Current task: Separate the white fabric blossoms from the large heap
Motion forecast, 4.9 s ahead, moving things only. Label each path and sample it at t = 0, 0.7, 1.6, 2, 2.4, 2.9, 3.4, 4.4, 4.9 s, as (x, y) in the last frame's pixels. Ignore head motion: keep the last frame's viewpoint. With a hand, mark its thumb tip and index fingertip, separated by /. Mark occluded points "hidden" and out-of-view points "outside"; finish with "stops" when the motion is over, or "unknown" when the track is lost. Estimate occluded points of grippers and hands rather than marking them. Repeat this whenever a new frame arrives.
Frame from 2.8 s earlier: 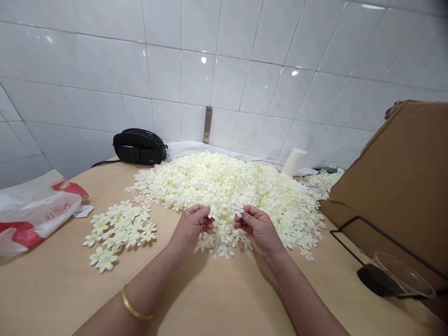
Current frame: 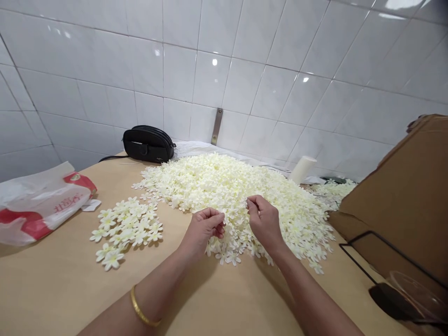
small stack of white fabric blossoms: (225, 219) (224, 220) (227, 219) (209, 209) (218, 211) (227, 218) (228, 217) (220, 215) (224, 216)
left hand: (227, 214)/(222, 221) (227, 214)/(225, 223) (229, 217)/(224, 222) (210, 203)/(208, 211) (220, 208)/(216, 216) (227, 215)/(226, 220) (227, 217)/(224, 220) (220, 211)/(217, 215) (225, 217)/(222, 223)
right hand: (250, 202)/(246, 206) (231, 221)/(224, 223) (238, 217)/(234, 220) (239, 197)/(234, 200) (231, 211)/(225, 209) (233, 219)/(228, 225) (234, 216)/(231, 223) (231, 219)/(226, 221) (231, 221)/(223, 218)

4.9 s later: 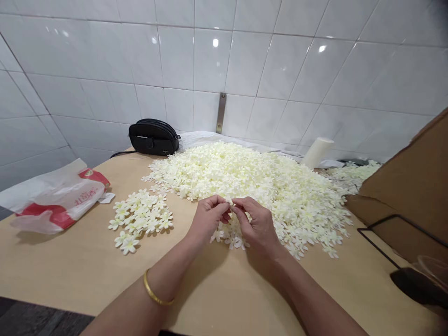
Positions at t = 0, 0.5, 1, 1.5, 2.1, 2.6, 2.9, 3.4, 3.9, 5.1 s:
left hand: (232, 204)/(229, 210) (236, 210)/(233, 210) (233, 205)/(230, 210) (224, 195)/(220, 202) (230, 198)/(230, 209) (233, 202)/(233, 207) (235, 205)/(234, 207) (228, 202)/(225, 205) (231, 203)/(224, 205) (234, 208)/(232, 207)
right hand: (238, 208)/(230, 205) (240, 208)/(234, 214) (237, 207)/(233, 214) (247, 204)/(239, 204) (238, 206)/(231, 211) (240, 206)/(235, 209) (241, 206)/(236, 211) (246, 200)/(243, 204) (245, 201)/(237, 199) (239, 205)/(232, 211)

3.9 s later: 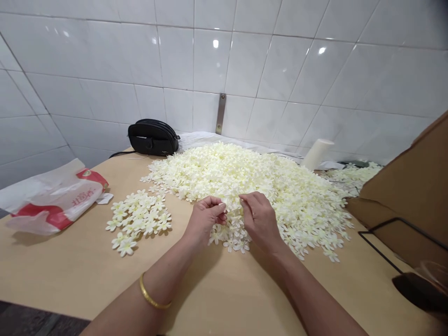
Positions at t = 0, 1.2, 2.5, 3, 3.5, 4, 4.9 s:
left hand: (229, 205)/(222, 207) (232, 211)/(229, 209) (231, 206)/(228, 212) (226, 199)/(223, 209) (226, 200)/(223, 209) (226, 200)/(222, 209) (231, 206)/(231, 207)
right hand: (243, 203)/(235, 201) (237, 207)/(230, 213) (237, 207)/(232, 215) (249, 196)/(247, 201) (244, 200)/(240, 203) (242, 201)/(236, 197) (238, 206)/(233, 212)

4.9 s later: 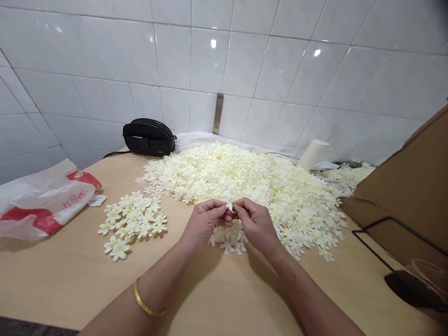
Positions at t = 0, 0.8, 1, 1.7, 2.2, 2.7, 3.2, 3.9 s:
left hand: (229, 208)/(229, 208) (229, 205)/(232, 214) (229, 206)/(231, 212) (230, 206)/(230, 213) (230, 207)/(232, 212) (234, 209)/(233, 215) (226, 207)/(224, 213) (223, 203)/(220, 210)
right hand: (236, 207)/(231, 214) (237, 212)/(230, 217) (237, 209)/(230, 214) (235, 210)/(228, 216) (237, 209)/(230, 217) (236, 210)/(231, 219) (242, 203)/(237, 209) (248, 199)/(243, 200)

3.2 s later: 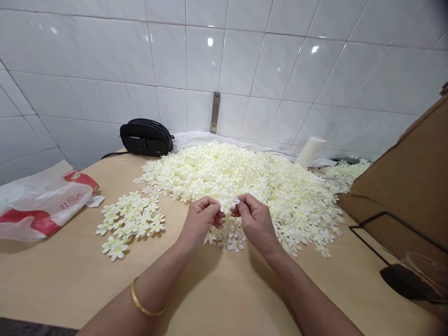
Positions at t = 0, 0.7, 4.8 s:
small stack of white fabric blossoms: (225, 205) (218, 206) (205, 225)
left hand: (222, 205)/(220, 211) (219, 201)/(216, 208) (203, 222)/(202, 226)
right hand: (237, 202)/(234, 207) (245, 197)/(240, 198) (300, 225)/(286, 217)

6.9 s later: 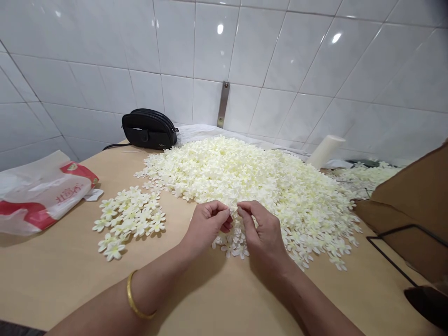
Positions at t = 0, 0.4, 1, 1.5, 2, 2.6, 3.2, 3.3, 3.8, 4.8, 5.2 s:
small stack of white fabric blossoms: (233, 211) (233, 214) (224, 205) (228, 208) (233, 211) (233, 211) (233, 210) (233, 211) (232, 212) (228, 210) (233, 187)
left hand: (233, 211)/(232, 218) (232, 212)/(230, 221) (226, 200)/(223, 210) (230, 207)/(226, 211) (234, 208)/(236, 217) (235, 211)/(232, 217) (237, 215)/(236, 220) (237, 215)/(236, 221) (232, 214)/(230, 219) (231, 208)/(226, 217) (233, 190)/(228, 192)
right hand: (245, 212)/(236, 213) (242, 215)/(235, 219) (263, 199)/(258, 199) (245, 208)/(238, 204) (242, 214)/(234, 213) (248, 211)/(240, 208) (240, 217)/(230, 215) (241, 217)/(231, 216) (246, 210)/(242, 219) (262, 200)/(258, 204) (267, 199)/(261, 203)

